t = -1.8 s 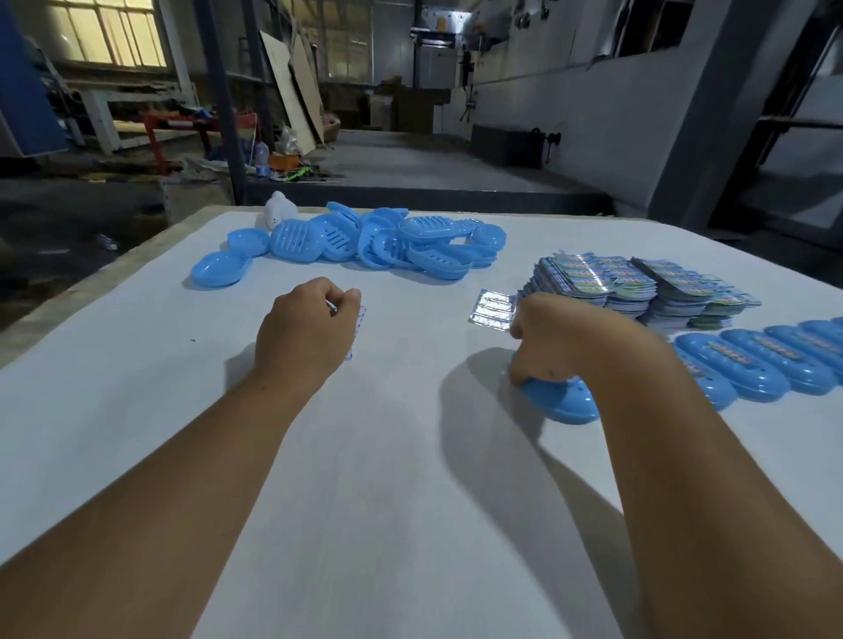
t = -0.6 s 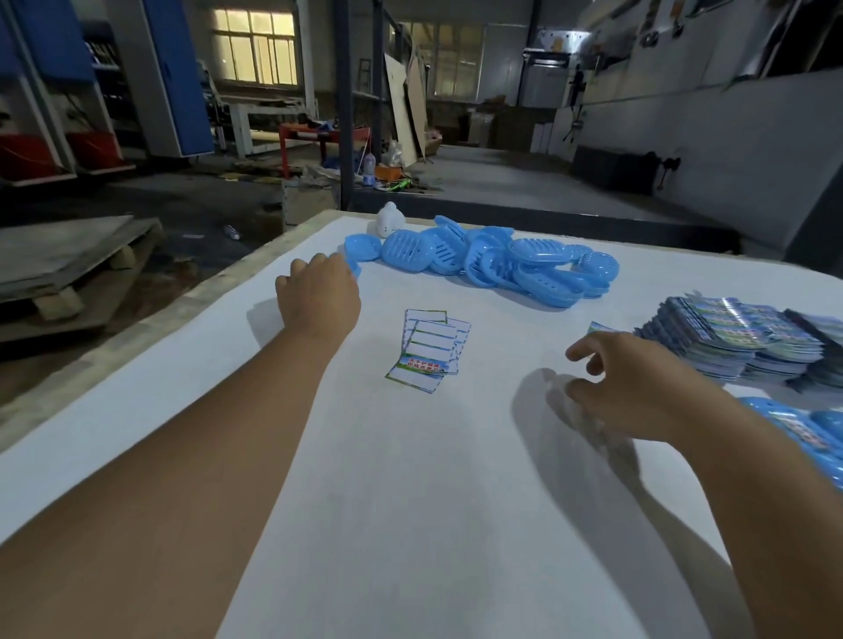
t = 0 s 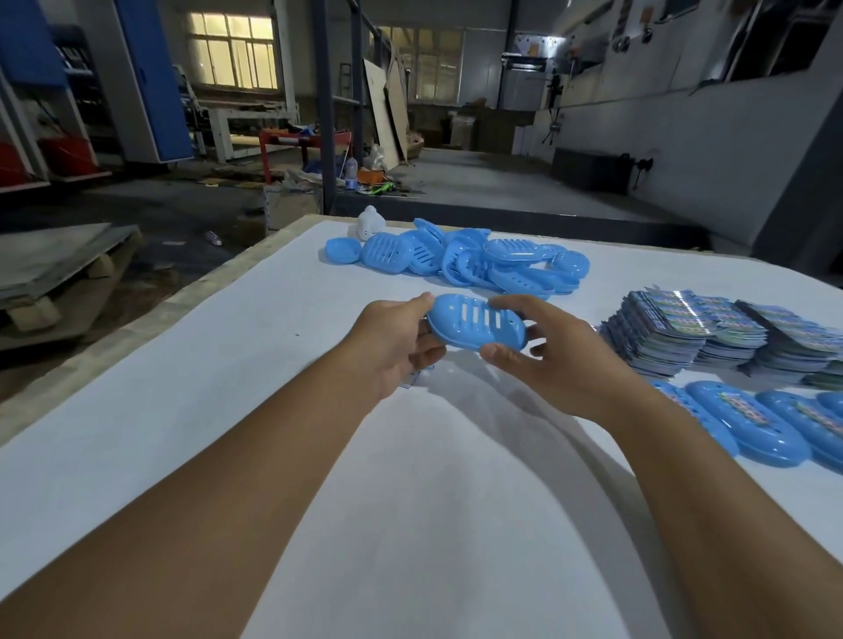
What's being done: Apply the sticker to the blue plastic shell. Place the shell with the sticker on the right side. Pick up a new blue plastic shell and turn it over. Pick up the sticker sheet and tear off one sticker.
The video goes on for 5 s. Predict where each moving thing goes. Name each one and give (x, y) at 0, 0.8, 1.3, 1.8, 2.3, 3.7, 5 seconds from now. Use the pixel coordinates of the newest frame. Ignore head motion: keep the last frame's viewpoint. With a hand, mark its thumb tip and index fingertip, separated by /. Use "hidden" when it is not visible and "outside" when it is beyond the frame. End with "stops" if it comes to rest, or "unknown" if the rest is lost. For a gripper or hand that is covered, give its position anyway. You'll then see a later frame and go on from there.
blue plastic shell: (476, 323) (493, 360) stops
nearly empty white sticker sheet: (412, 375) (421, 314) (485, 294) (490, 296) (483, 294) (471, 301) hidden
small colorful sticker: (404, 355) (411, 347) (487, 328) (490, 327) (481, 327) (497, 332) (490, 328)
left hand: (428, 293)/(440, 307) (425, 324)/(407, 304) (462, 313)/(456, 298) (469, 322)/(461, 296) (477, 327)/(465, 300) (443, 319)/(440, 312) (489, 322)/(485, 330)
right hand: (482, 346)/(489, 301) (493, 370)/(504, 331) (511, 314)/(513, 299) (513, 311)/(517, 300) (481, 326)/(491, 348) (527, 331)/(539, 353) (502, 327)/(488, 343)

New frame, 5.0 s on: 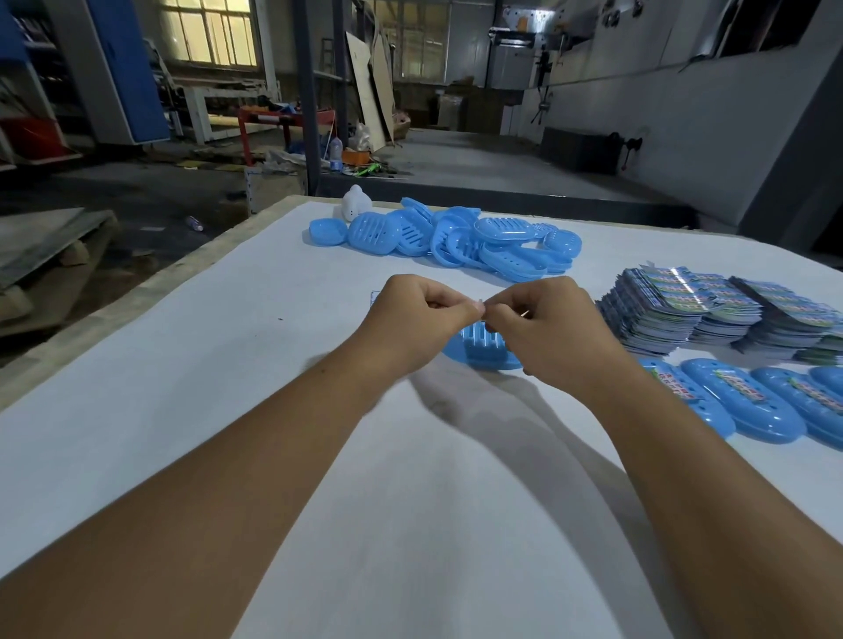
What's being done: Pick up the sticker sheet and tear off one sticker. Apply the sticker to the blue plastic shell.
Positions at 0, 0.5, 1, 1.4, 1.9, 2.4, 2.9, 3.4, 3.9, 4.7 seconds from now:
blue plastic shell: (482, 347) (482, 347) (489, 348) (490, 351) (494, 351) (490, 343) (588, 404) (672, 418) hidden hidden
small colorful sticker: (482, 308) (489, 305) (486, 330) (489, 334) (491, 332) (493, 330) hidden hidden hidden hidden
left hand: (481, 302)/(478, 311) (473, 295)/(468, 307) (473, 319)/(465, 335) (473, 321)/(460, 338) (482, 312)/(452, 310) (468, 294)/(448, 303) (460, 296)/(445, 307) (459, 299)/(444, 308) (459, 302)/(444, 309) (423, 264)/(439, 247)
right hand: (495, 307)/(481, 323) (508, 304)/(512, 327) (500, 323)/(517, 342) (497, 326)/(519, 340) (489, 324)/(530, 337) (473, 336)/(483, 302) (547, 386)/(594, 387) (639, 366)/(611, 354) (524, 352)/(516, 341) (508, 355)/(510, 359)

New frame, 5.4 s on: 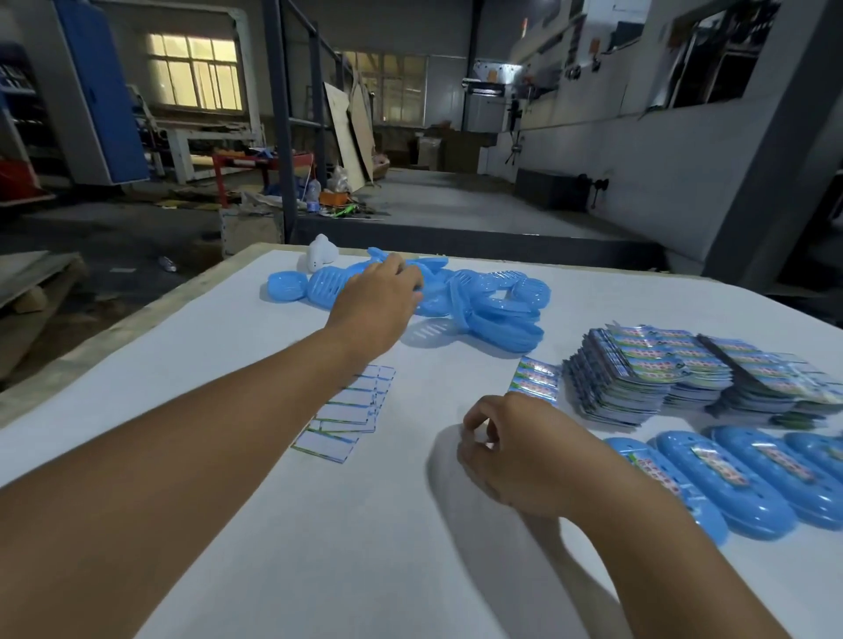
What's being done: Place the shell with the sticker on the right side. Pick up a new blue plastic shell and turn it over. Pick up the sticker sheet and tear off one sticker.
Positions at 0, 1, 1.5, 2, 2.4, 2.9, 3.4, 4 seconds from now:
blue plastic shell: (424, 287) (434, 450) (432, 462) (426, 458) (426, 458) (391, 477) stops
colorful sticker sheet: (536, 381) (536, 381) (526, 385) (511, 383) (512, 390) (411, 377) (448, 402) (449, 410)
left hand: (417, 286)/(415, 282) (441, 425)/(439, 384) (428, 414)/(430, 403) (438, 410)/(429, 398) (438, 411)/(430, 399) (408, 347)/(417, 382) (409, 358)/(414, 381) (408, 357)/(410, 380)
right hand: (463, 436)/(466, 431) (443, 448)/(461, 400) (509, 411)/(535, 410) (499, 401)/(518, 415) (517, 401)/(540, 410) (429, 389)/(425, 400) (458, 348)/(473, 324) (453, 349)/(466, 330)

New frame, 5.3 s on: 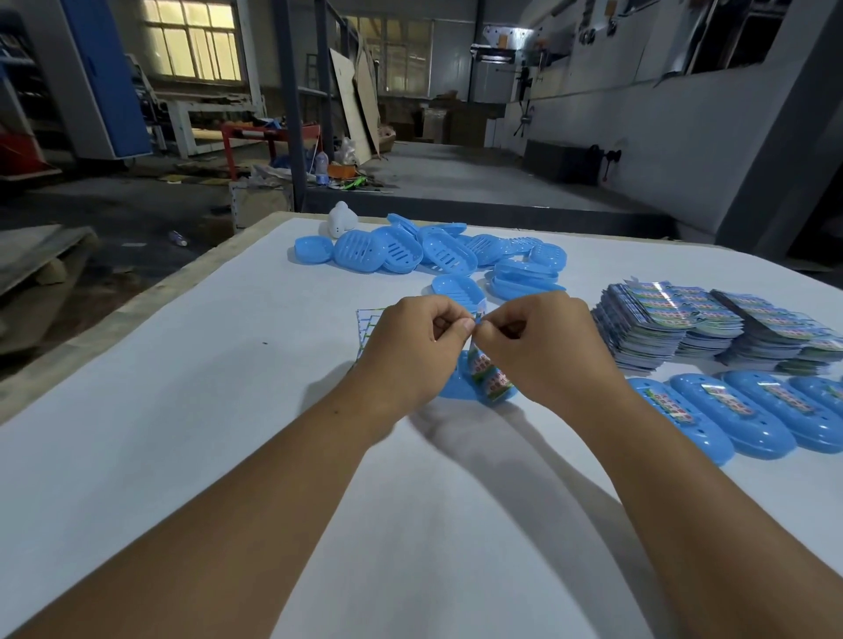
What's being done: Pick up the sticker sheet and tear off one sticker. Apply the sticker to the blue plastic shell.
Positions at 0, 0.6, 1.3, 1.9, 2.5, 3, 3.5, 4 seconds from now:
colorful sticker sheet: (487, 365) (487, 367) (487, 369) (491, 360) (469, 340) (483, 342) stops
small colorful sticker: hidden hidden hidden (480, 313) (470, 298) stops
left hand: (467, 319)/(472, 327) (470, 322)/(480, 331) (467, 319)/(471, 330) (467, 310)/(472, 324) (438, 286)/(446, 306) (483, 286)/(475, 294) (469, 286)/(479, 301) (460, 285)/(462, 302)
right hand: (482, 322)/(486, 349) (478, 327)/(484, 347) (483, 327)/(488, 349) (489, 316)/(489, 338) (496, 287)/(489, 309) (486, 284)/(473, 313) (486, 282)/(472, 311) (494, 283)/(480, 311)

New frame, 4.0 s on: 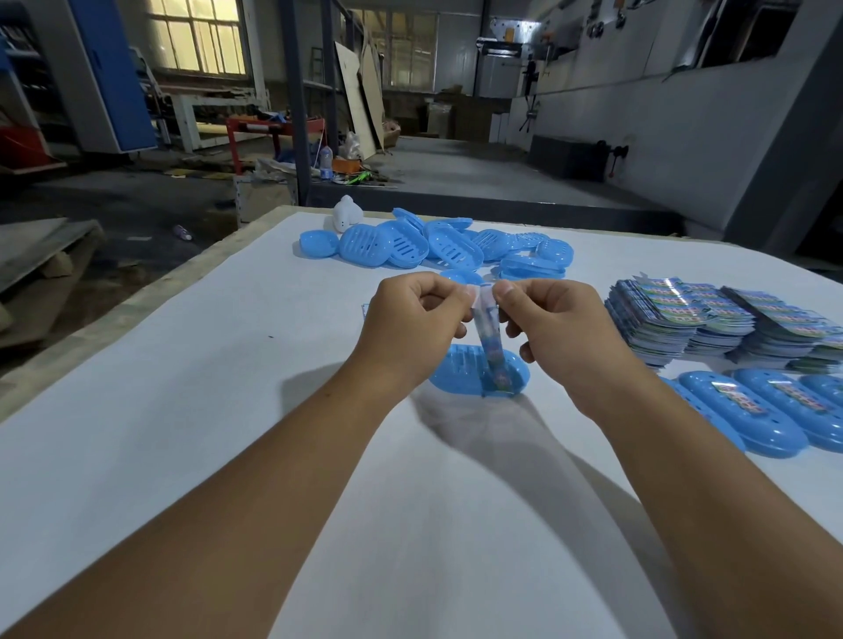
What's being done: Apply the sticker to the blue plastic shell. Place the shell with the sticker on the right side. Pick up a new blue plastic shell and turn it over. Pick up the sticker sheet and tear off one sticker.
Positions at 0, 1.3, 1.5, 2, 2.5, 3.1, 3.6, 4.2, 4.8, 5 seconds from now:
colorful sticker sheet: (491, 341) (476, 338) (505, 339) (516, 362) (524, 378) (558, 391) stops
small colorful sticker: (482, 296) (458, 288) (470, 291) (466, 310) (458, 303) (444, 301) (466, 294) (481, 302) (484, 310) (485, 310)
left hand: (467, 280)/(469, 297) (447, 276)/(455, 285) (450, 280)/(459, 288) (449, 284)/(441, 291) (443, 277)/(435, 284) (429, 282)/(413, 269) (478, 291)/(459, 269) (457, 286)/(446, 280) (463, 294)/(464, 319) (460, 293)/(460, 322)
right hand: (501, 278)/(487, 307) (481, 314)/(495, 276) (491, 312)/(496, 275) (480, 346)/(487, 301) (491, 364)/(483, 333) (528, 338)/(548, 311) (483, 292)/(472, 311) (499, 305)/(492, 322) (487, 305)/(492, 324) (491, 304)/(498, 324)

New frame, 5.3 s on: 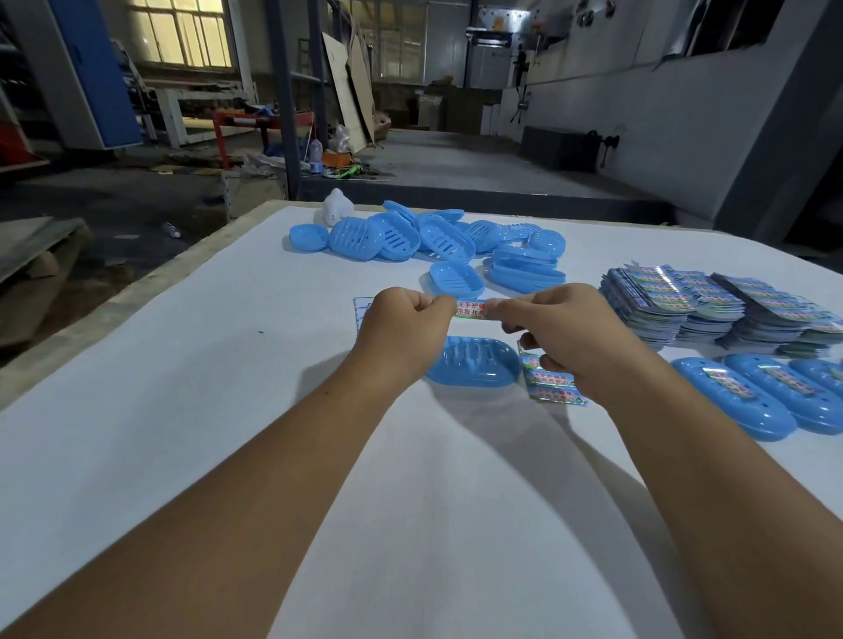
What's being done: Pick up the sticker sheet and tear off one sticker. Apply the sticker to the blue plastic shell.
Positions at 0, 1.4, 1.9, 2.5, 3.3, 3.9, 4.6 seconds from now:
blue plastic shell: (472, 362) (477, 367) (477, 372) (634, 403) (668, 414) (668, 414) hidden
blue plastic shell: (456, 279) (456, 279) (456, 279) (456, 279) (456, 279) (458, 278) (481, 294)
small colorful sticker: (470, 310) (471, 348) (483, 361) (571, 378) (686, 401) hidden hidden
left hand: (444, 305)/(423, 334) (464, 330)/(427, 330) (412, 261)/(437, 316) (421, 267)/(438, 320) (442, 300)/(430, 330) (455, 291)/(446, 287) (431, 282)/(451, 300)
right hand: (485, 299)/(494, 324) (470, 339)/(500, 319) (448, 381)/(454, 323) (567, 369)/(613, 377) (627, 375)/(596, 351) (543, 344)/(541, 322) (481, 322)/(499, 269)

